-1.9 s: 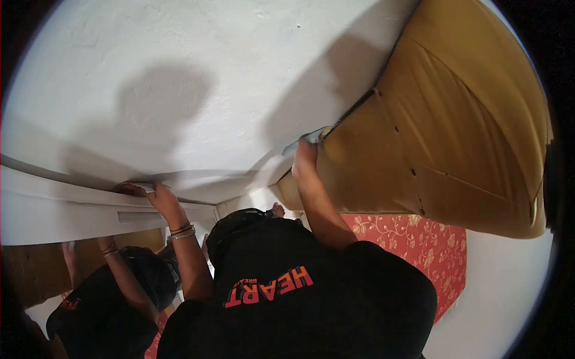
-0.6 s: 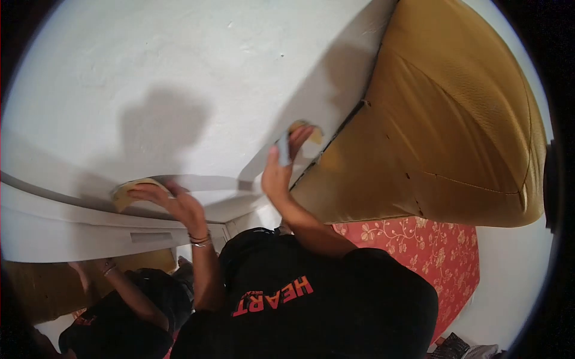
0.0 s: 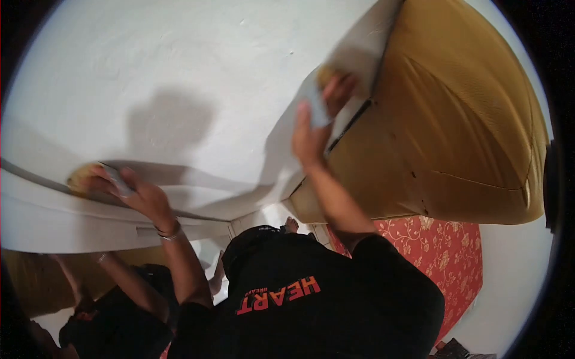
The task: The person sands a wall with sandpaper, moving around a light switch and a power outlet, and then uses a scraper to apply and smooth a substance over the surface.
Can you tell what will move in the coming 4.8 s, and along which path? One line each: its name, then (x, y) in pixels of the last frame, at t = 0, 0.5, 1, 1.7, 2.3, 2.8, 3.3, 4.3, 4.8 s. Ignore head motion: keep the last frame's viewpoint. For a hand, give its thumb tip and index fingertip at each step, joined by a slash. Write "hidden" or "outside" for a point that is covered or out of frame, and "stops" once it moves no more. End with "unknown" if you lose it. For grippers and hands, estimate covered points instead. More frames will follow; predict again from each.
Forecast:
gray sandpaper sheet with yellow backing: (97, 177) (151, 179) (195, 185) (182, 210) (207, 184) (196, 176) (205, 179) (217, 200) (208, 190)
gray sandpaper sheet with yellow backing: (324, 92) (263, 157) (254, 177) (298, 205) (259, 172) (274, 156) (264, 168) (287, 181) (275, 171)
left hand: (131, 166)/(98, 166) (184, 180)/(158, 170) (210, 189)/(198, 173) (194, 210)/(188, 205) (210, 179)/(209, 178) (200, 174)/(201, 172) (211, 179)/(209, 175) (219, 196)/(217, 193) (208, 187)/(208, 188)
right hand: (295, 106)/(333, 78) (254, 170)/(256, 143) (257, 185)/(246, 164) (292, 200)/(295, 196) (262, 161)/(258, 161) (278, 150)/(270, 147) (269, 156)/(264, 155) (284, 176)/(288, 171) (282, 160)/(280, 156)

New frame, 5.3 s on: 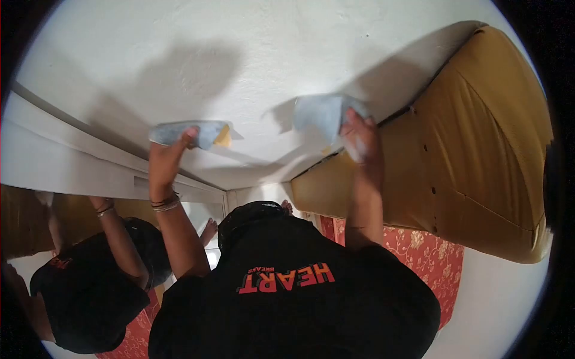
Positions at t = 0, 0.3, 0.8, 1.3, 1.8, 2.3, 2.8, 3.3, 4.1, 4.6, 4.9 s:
gray sandpaper sheet with yellow backing: (191, 134) (211, 169) (221, 164) (216, 147) (209, 140) (202, 133) (209, 150) (219, 163) (207, 143) (213, 149) (220, 179)
gray sandpaper sheet with yellow backing: (325, 117) (299, 164) (285, 162) (289, 144) (287, 136) (286, 130) (277, 145) (281, 161) (290, 137) (276, 146) (285, 168)
left hand: (198, 133)/(197, 135) (218, 162)/(213, 162) (224, 161)/(220, 162) (218, 147)/(215, 147) (213, 140)/(211, 137) (206, 139)/(203, 140) (210, 147)/(206, 150) (217, 158)/(216, 158) (207, 141)/(206, 142) (212, 144)/(211, 146) (222, 176)/(217, 178)
right hand: (340, 117)/(330, 110) (298, 156)/(300, 157) (290, 156)/(289, 154) (302, 138)/(298, 136) (298, 131)/(292, 130) (296, 125)/(291, 127) (291, 134)/(289, 136) (287, 153)/(292, 151) (304, 129)/(298, 130) (290, 137)/(287, 138) (287, 162)/(288, 164)

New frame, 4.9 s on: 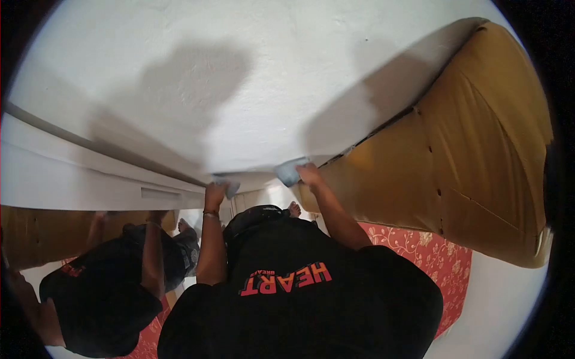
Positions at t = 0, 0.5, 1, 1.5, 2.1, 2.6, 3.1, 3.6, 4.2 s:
gray sandpaper sheet with yellow backing: (226, 185) (200, 138) (126, 127) (252, 223) (283, 282) (274, 328) outside outside outside
gray sandpaper sheet with yellow backing: (291, 171) (291, 127) (389, 86) (311, 217) (292, 267) (289, 319) outside outside outside
left hand: (229, 182)/(224, 184) (198, 132)/(199, 141) (139, 118)/(130, 116) (259, 235)/(252, 233) (300, 287)/(285, 273) (279, 331)/(276, 320) outside outside outside
right hand: (293, 166)/(294, 167) (314, 117)/(305, 118) (366, 107)/(381, 83) (313, 219)/(309, 217) (298, 272)/(286, 270) (284, 319)/(278, 318) outside outside outside

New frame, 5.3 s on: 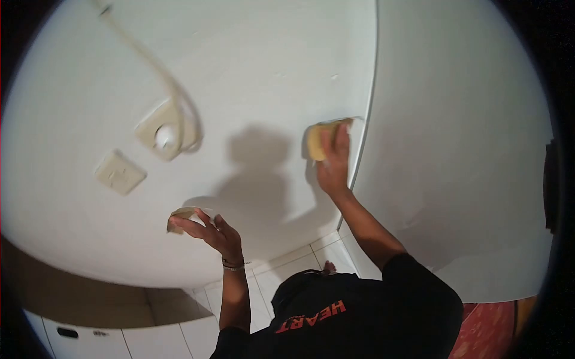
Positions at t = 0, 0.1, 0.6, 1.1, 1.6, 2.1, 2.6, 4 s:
gray sandpaper sheet with yellow backing: (184, 219) (217, 176) (191, 156) (188, 160) (190, 156) (188, 158) (237, 178) (214, 174)
gray sandpaper sheet with yellow backing: (327, 139) (356, 102) (305, 128) (304, 129) (307, 135) (299, 136) (302, 168) (299, 135)
left hand: (217, 205)/(186, 199) (246, 168)/(211, 166) (206, 150)/(181, 154) (202, 154)/(178, 161) (201, 149)/(180, 153) (198, 150)/(180, 154) (256, 176)/(240, 169) (228, 170)/(210, 173)
right hand: (323, 144)/(325, 123) (346, 111)/(353, 88) (292, 134)/(297, 117) (293, 136)/(298, 120) (293, 143)/(301, 130) (289, 144)/(297, 130) (293, 175)/(295, 160) (291, 154)/(294, 141)

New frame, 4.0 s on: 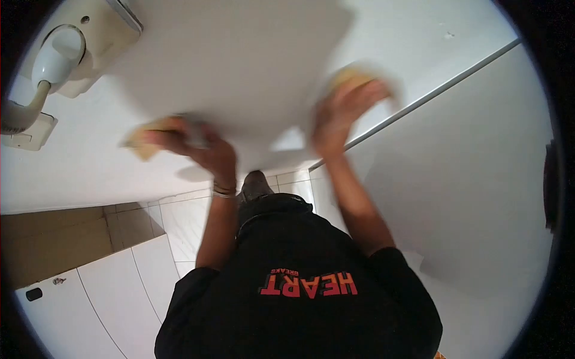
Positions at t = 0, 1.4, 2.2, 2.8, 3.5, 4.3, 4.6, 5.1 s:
gray sandpaper sheet with yellow backing: (164, 135) (84, 143) (105, 144) (64, 166) (93, 149) (213, 169) (220, 156) (243, 169)
gray sandpaper sheet with yellow backing: (359, 88) (429, 33) (328, 95) (383, 47) (363, 35) (258, 182) (292, 190) (296, 211)
left hand: (199, 126)/(157, 132) (118, 122)/(90, 132) (140, 131)/(103, 137) (82, 155)/(74, 157) (121, 135)/(93, 148) (202, 174)/(209, 177) (178, 154)/(198, 161) (212, 160)/(219, 172)
right hand: (328, 110)/(345, 92) (361, 53)/(417, 34) (311, 109)/(328, 76) (329, 79)/(359, 39) (307, 74)/(335, 38) (263, 182)/(258, 174) (315, 171)/(295, 162) (321, 192)/(291, 187)

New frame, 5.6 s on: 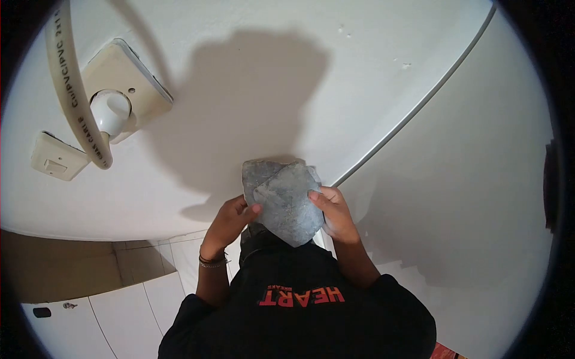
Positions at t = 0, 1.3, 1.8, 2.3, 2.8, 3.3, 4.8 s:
gray sandpaper sheet with yellow backing: (261, 171) (132, 193) (116, 188) (107, 179) (114, 173) (129, 164) (119, 176)
gray sandpaper sheet with yellow backing: (290, 204) (365, 106) (366, 89) (372, 84) (368, 86) (379, 78) (223, 88)
left hand: (252, 199)/(257, 201) (143, 209)/(124, 202) (141, 174)/(110, 170) (143, 154)/(113, 150) (156, 145)/(124, 137) (165, 140)/(125, 139) (148, 158)/(109, 158)
right hand: (311, 193)/(302, 199) (344, 149)/(344, 121) (320, 108)/(354, 73) (329, 105)/(353, 73) (323, 108)/(341, 79) (319, 103)/(340, 69) (211, 128)/(187, 98)

